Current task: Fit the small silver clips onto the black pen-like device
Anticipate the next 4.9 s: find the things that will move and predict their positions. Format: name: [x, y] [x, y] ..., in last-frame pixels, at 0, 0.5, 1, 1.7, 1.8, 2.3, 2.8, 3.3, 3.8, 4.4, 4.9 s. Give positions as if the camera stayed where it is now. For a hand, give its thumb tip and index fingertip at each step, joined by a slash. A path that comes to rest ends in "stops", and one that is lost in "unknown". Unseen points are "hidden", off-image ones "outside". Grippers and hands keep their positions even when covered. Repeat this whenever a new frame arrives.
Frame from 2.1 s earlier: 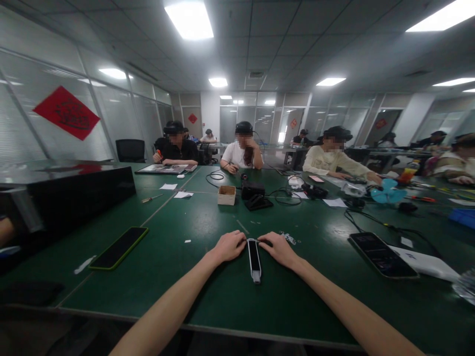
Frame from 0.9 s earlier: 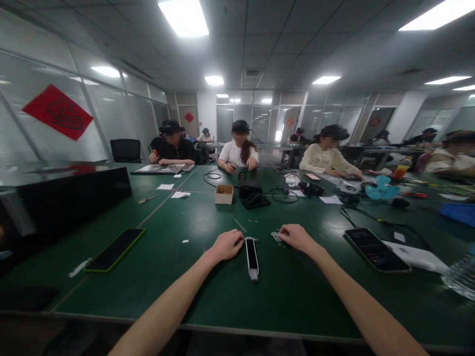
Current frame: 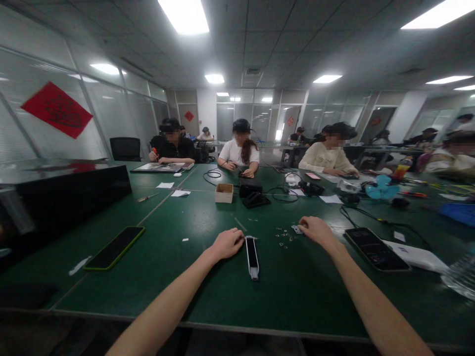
right hand: [299, 226]/[300, 226] [300, 237]/[299, 241] [265, 236]/[262, 235] [259, 240]/[256, 239] [258, 240]/[256, 238] [256, 240]/[254, 239] [256, 240]/[255, 239] [256, 240]/[254, 239] [256, 240]/[254, 239] [291, 232]/[290, 233] [294, 237]/[290, 237]

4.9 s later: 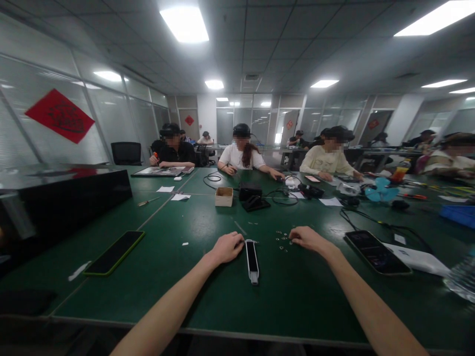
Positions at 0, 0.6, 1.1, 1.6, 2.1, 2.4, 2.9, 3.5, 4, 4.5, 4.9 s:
right hand: [294, 241]/[291, 241] [295, 236]/[291, 237] [291, 235]/[291, 238] [262, 242]/[258, 242] [261, 244]/[257, 243] [260, 244]/[259, 244] [261, 245]/[257, 243] stops

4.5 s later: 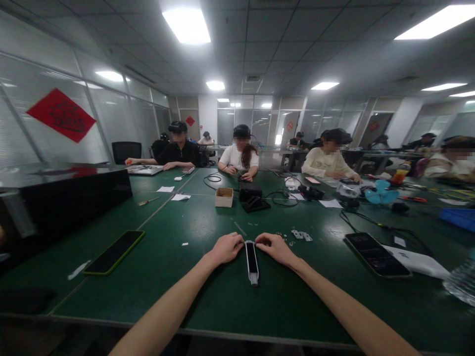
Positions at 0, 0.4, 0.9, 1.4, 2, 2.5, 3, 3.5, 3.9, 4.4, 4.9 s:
right hand: [258, 245]/[255, 243] [258, 245]/[255, 243] [277, 232]/[273, 230] [294, 242]/[293, 243] [294, 243]/[293, 241] [278, 235]/[275, 236] [263, 243]/[258, 242] [261, 244]/[257, 243] [259, 244]/[257, 243] [260, 245]/[257, 241] [296, 238]/[293, 238]

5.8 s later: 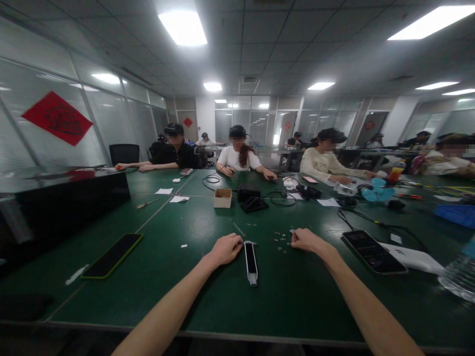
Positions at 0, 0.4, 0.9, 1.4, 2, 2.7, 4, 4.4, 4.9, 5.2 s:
right hand: [295, 245]/[294, 246] [292, 244]/[293, 242] [295, 243]/[293, 243] [292, 243]/[291, 240] [284, 234]/[283, 236] [260, 241]/[256, 242] [257, 246]/[254, 243] stops

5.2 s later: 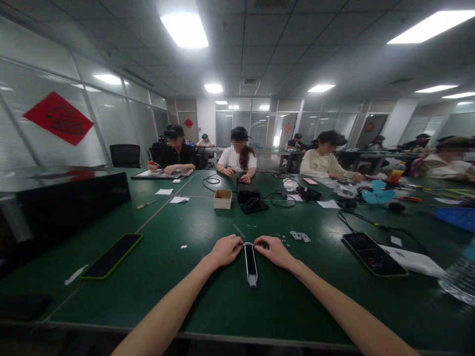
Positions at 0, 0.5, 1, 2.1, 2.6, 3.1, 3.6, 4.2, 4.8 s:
left hand: [242, 246]/[242, 247] [242, 247]/[242, 247] [241, 246]/[242, 247] [241, 246]/[241, 247] [243, 246]/[241, 248] [244, 246]/[243, 246] [243, 245]/[243, 246] [245, 244]/[245, 239] [250, 248]/[252, 245]
right hand: [256, 246]/[254, 245] [256, 246]/[254, 246] [256, 246]/[254, 245] [292, 237]/[289, 237] [284, 240]/[284, 241] [283, 241]/[286, 245] [281, 241]/[282, 242] [267, 237]/[266, 239] [252, 243]/[251, 246]

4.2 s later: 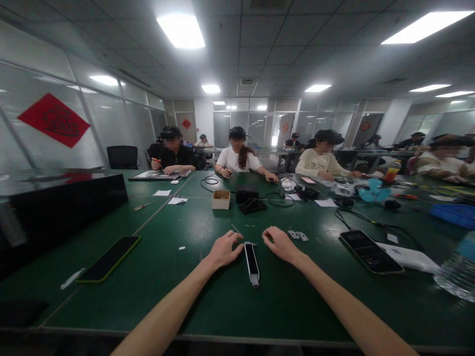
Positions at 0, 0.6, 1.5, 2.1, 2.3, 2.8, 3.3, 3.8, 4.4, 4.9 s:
left hand: [243, 245]/[243, 240] [248, 248]/[250, 245] [239, 247]/[239, 246] [240, 246]/[241, 246] [240, 246]/[242, 246] [243, 247]/[244, 241] [244, 248]/[245, 230] [244, 248]/[246, 226] [249, 250]/[250, 245] [247, 247]/[249, 246]
right hand: [265, 237]/[264, 239] [250, 244]/[249, 247] [259, 244]/[257, 246] [257, 244]/[256, 245] [257, 244]/[256, 245] [275, 232]/[272, 232] [279, 241]/[276, 242] [266, 239]/[263, 241] [252, 245]/[251, 241] [252, 245]/[252, 242]

